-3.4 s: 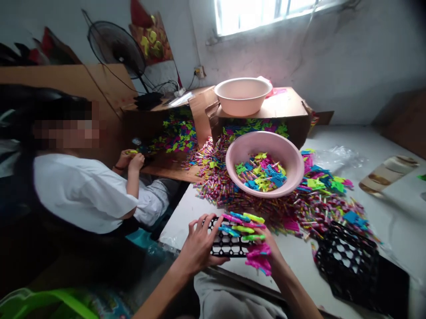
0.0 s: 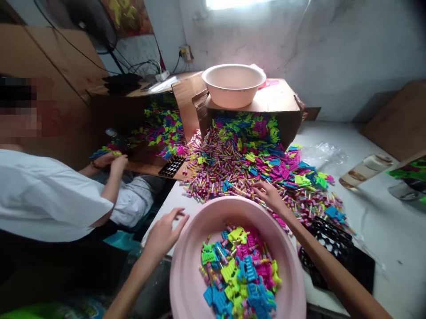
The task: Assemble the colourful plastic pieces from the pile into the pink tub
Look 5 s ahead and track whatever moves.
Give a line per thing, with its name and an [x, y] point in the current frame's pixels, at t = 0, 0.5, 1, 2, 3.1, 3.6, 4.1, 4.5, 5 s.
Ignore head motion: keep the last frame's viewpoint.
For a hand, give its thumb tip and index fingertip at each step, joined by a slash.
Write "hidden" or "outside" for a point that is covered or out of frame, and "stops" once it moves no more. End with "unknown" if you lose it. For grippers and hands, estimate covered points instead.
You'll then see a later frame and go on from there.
blue plastic toy piece: hidden [235, 178] [247, 192] [256, 211] [258, 222] [256, 225] [258, 221] [249, 223] [238, 215]
small striped stick: hidden [223, 176] [225, 183] [245, 203] [247, 210] [244, 214] [245, 214] [242, 215] hidden
left hand: [189, 215]/[188, 210] [227, 170]/[226, 171] [230, 185]/[231, 183] [246, 207]/[249, 201] [250, 214]/[252, 212] [247, 216]/[247, 218] [246, 217]/[251, 216] [246, 217]/[245, 220] [239, 178]/[239, 174]
right hand: [253, 186]/[251, 187] [232, 173]/[236, 174] [247, 187]/[247, 187] [254, 212]/[250, 206] [261, 220]/[257, 211] [260, 225]/[255, 217] [259, 223]/[252, 212] [253, 218]/[247, 212] [253, 167]/[253, 167]

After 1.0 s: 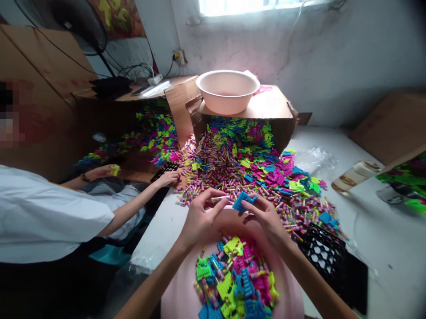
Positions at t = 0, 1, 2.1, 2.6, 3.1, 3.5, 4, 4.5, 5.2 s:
blue plastic toy piece: [244, 202] [253, 222] [256, 234] [253, 237] [255, 233] [246, 235] [235, 225] [235, 225] hidden
small striped stick: [220, 198] [242, 220] [244, 229] [241, 233] [242, 233] [239, 232] hidden hidden hidden
blue plastic toy piece: hidden hidden hidden hidden hidden hidden hidden [263, 174] [263, 211]
small striped stick: hidden hidden hidden hidden hidden hidden hidden [223, 173] [252, 199]
left hand: [226, 201]/[227, 198] [243, 225]/[246, 218] [247, 233]/[250, 230] [245, 235]/[244, 237] [243, 237]/[249, 234] [243, 235]/[242, 238] [235, 187]/[235, 182] [230, 172]/[228, 169] [254, 203]/[254, 197]
right hand: [243, 203]/[243, 201] [251, 230]/[247, 222] [259, 238]/[255, 230] [258, 244]/[252, 235] [257, 242]/[250, 230] [251, 235]/[244, 228] [249, 176]/[249, 175] [262, 165]/[258, 169] [278, 193]/[261, 200]

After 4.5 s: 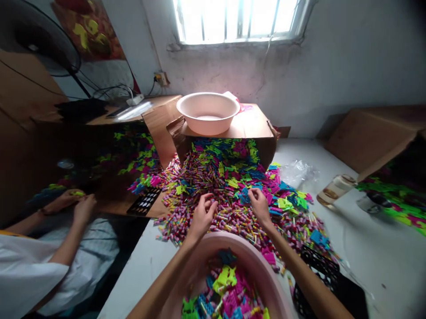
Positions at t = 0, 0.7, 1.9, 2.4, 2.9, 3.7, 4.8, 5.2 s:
blue plastic toy piece: [253, 194] [255, 244] [261, 248] [258, 253] [246, 263] [227, 254] hidden hidden
small striped stick: [210, 203] [240, 245] [252, 256] [250, 261] [237, 263] hidden hidden hidden
small striped stick: hidden hidden hidden hidden hidden hidden [240, 246] [246, 258]
left hand: [217, 201]/[215, 196] [242, 252]/[242, 243] [244, 274]/[259, 263] [242, 275]/[258, 265] [241, 283]/[242, 277] [233, 205]/[231, 203] [238, 252]/[238, 243] [248, 267]/[248, 255]
right hand: [250, 190]/[247, 192] [267, 237]/[250, 245] [263, 264]/[260, 258] [264, 270]/[257, 264] [249, 276]/[243, 274] [266, 197]/[262, 197] [264, 263]/[254, 248] [263, 267]/[264, 238]

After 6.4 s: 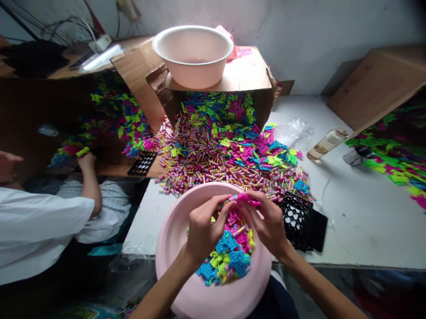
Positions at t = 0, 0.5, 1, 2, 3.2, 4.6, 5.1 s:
blue plastic toy piece: hidden hidden hidden [248, 195] [244, 208] [240, 206] [243, 205]
small striped stick: hidden hidden hidden [227, 191] [231, 205] [224, 206] [221, 210]
left hand: [231, 205]/[233, 199] [229, 203]/[227, 209] [218, 173]/[216, 172] [235, 194]/[235, 195] [225, 216]/[233, 210] [227, 210]/[232, 205] [226, 213]/[228, 209]
right hand: [244, 205]/[241, 197] [237, 206]/[233, 202] [248, 158]/[250, 154] [249, 194]/[248, 189] [242, 210]/[240, 204] [233, 208]/[230, 201] [232, 212]/[232, 203]

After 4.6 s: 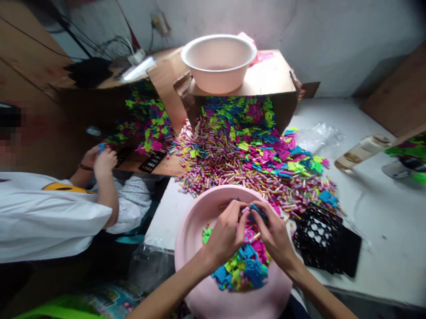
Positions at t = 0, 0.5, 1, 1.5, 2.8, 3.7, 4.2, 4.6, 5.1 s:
blue plastic toy piece: [257, 211] [260, 210] [263, 209] [262, 206] [230, 202] hidden hidden hidden hidden
magenta plastic toy piece: hidden hidden hidden hidden hidden [268, 186] [271, 212] [277, 205] [274, 207]
small striped stick: hidden hidden hidden hidden hidden [250, 185] [260, 206] [256, 204] [260, 206]
left hand: [248, 213]/[253, 209] [247, 217]/[249, 213] [249, 220]/[250, 214] [253, 217]/[257, 213] [237, 168]/[236, 162] [252, 188]/[253, 185] [260, 214]/[266, 204] [257, 210]/[256, 203] [261, 213]/[261, 207]
right hand: [253, 212]/[250, 205] [252, 216]/[251, 207] [257, 218]/[253, 211] [263, 213]/[261, 207] [268, 148]/[271, 144] [272, 189]/[270, 182] [282, 205]/[264, 204] [270, 213]/[276, 188] [270, 214]/[269, 207]

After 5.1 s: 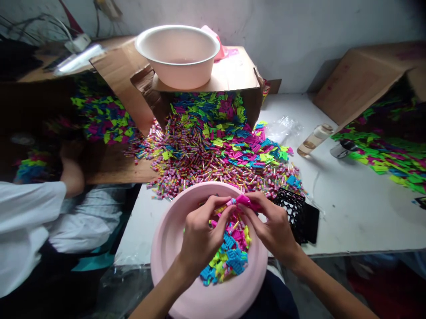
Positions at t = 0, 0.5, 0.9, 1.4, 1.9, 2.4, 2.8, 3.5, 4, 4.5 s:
magenta plastic toy piece: [244, 201] [242, 204] [241, 205] [242, 217] [246, 213] [246, 224] [243, 219] [242, 215] [245, 219] [223, 224]
small striped stick: [231, 202] [228, 203] [227, 207] [228, 217] [231, 217] [231, 225] [226, 221] [225, 219] [229, 221] hidden
left hand: [232, 209]/[233, 203] [227, 209]/[228, 203] [224, 214]/[226, 205] [230, 226]/[233, 220] [231, 229]/[236, 212] [229, 238]/[237, 225] [224, 226]/[232, 220] [226, 225]/[230, 217] [230, 226]/[236, 220] unknown
right hand: [241, 208]/[239, 202] [240, 209]/[236, 206] [238, 211]/[233, 208] [242, 223]/[235, 216] [244, 221]/[242, 206] [246, 229]/[238, 224] [240, 225]/[233, 218] [239, 221]/[232, 214] [243, 224]/[236, 218] [243, 195]/[236, 193]

